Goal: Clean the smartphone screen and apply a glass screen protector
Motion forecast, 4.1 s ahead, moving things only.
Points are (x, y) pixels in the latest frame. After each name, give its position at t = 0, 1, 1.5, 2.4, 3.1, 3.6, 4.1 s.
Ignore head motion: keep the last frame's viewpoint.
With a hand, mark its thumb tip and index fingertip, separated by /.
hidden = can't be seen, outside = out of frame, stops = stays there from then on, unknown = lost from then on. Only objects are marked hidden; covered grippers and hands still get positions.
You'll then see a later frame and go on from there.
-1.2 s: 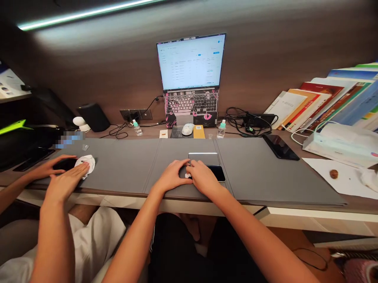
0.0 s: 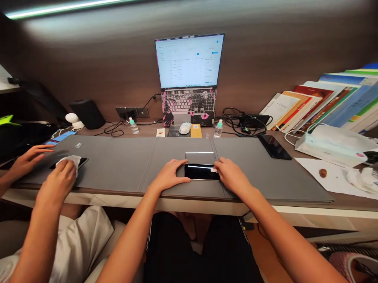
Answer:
crumpled white tissue: (213, 170) (204, 166) (191, 178) (184, 175) (215, 171) (217, 178) (231, 159)
left hand: (189, 179)/(188, 161) (189, 179)/(187, 155) (190, 177)/(187, 157) (173, 157)/(183, 161) (190, 179)/(189, 161) stops
right hand: (219, 168)/(216, 172) (210, 169)/(205, 167) (195, 173)/(192, 174) (189, 172)/(185, 175) (222, 169)/(217, 174) (219, 174)/(218, 181) (236, 157)/(229, 158)

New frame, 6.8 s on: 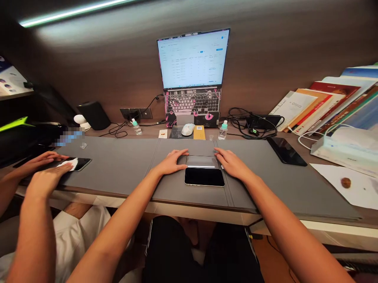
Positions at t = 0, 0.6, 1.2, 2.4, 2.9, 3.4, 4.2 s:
clear glass screen protector: (201, 162) (201, 162) (202, 158) (206, 160) (205, 173) (202, 175) (202, 174)
left hand: (187, 167)/(189, 150) (188, 166)/(191, 151) (187, 161)/(189, 152) (190, 172)/(192, 160) (189, 183)/(192, 165) stops
right hand: (218, 155)/(212, 149) (227, 155)/(222, 151) (218, 151)/(216, 154) (229, 163)/(220, 162) (222, 180)/(216, 162) (220, 184)/(214, 165) (221, 185)/(213, 167)

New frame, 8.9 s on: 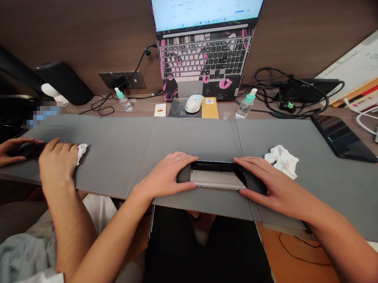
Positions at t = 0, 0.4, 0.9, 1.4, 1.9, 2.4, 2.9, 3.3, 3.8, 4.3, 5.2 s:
crumpled white tissue: (283, 160) (283, 160) (283, 160) (283, 160) (283, 160) (283, 160) (283, 160) (275, 160) (258, 174) (247, 171) (242, 175)
right hand: (242, 187)/(233, 159) (243, 190)/(235, 159) (274, 168)/(265, 163) (255, 180)/(243, 182) (241, 171)/(221, 177) (209, 165)/(194, 173) (278, 167)/(256, 161) (280, 171)/(277, 150) (266, 182)/(238, 176) (261, 177)/(252, 175) (251, 184)/(241, 184)

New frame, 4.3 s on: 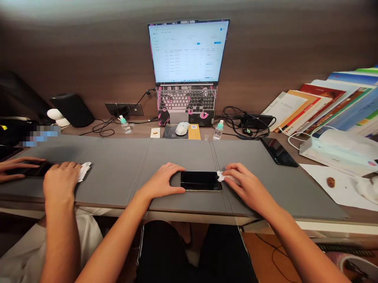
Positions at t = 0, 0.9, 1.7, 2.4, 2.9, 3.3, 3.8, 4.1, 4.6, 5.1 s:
crumpled white tissue: (221, 176) (219, 181) (197, 174) (192, 183) (186, 186) (185, 185) (219, 185) (212, 190) (186, 187) (196, 188)
left hand: (184, 189)/(186, 172) (183, 189)/(185, 172) (184, 189)/(185, 167) (183, 193)/(186, 167) (184, 197)/(186, 167) (184, 198)/(186, 168) (184, 192)/(186, 169) stops
right hand: (226, 177)/(222, 177) (223, 184)/(217, 187) (201, 177)/(198, 181) (197, 187)/(190, 188) (192, 193)/(186, 192) (192, 189)/(187, 189) (224, 192)/(217, 191) (219, 196)/(210, 193) (194, 195)/(189, 193) (204, 193)/(195, 193)

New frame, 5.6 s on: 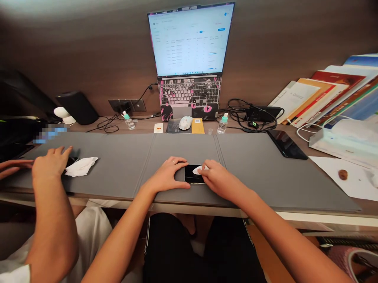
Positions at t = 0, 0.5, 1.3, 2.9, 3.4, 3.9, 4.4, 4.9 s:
crumpled white tissue: (198, 170) (198, 177) (199, 172) (232, 168) (232, 178) (232, 198) (218, 181) (206, 171)
left hand: (190, 187)/(190, 166) (189, 184)/(190, 166) (182, 165)/(190, 162) (187, 183)/(188, 166) stops
right hand: (203, 175)/(197, 176) (202, 182)/(197, 181) (200, 181)/(195, 175) (242, 168)/(227, 167) unknown

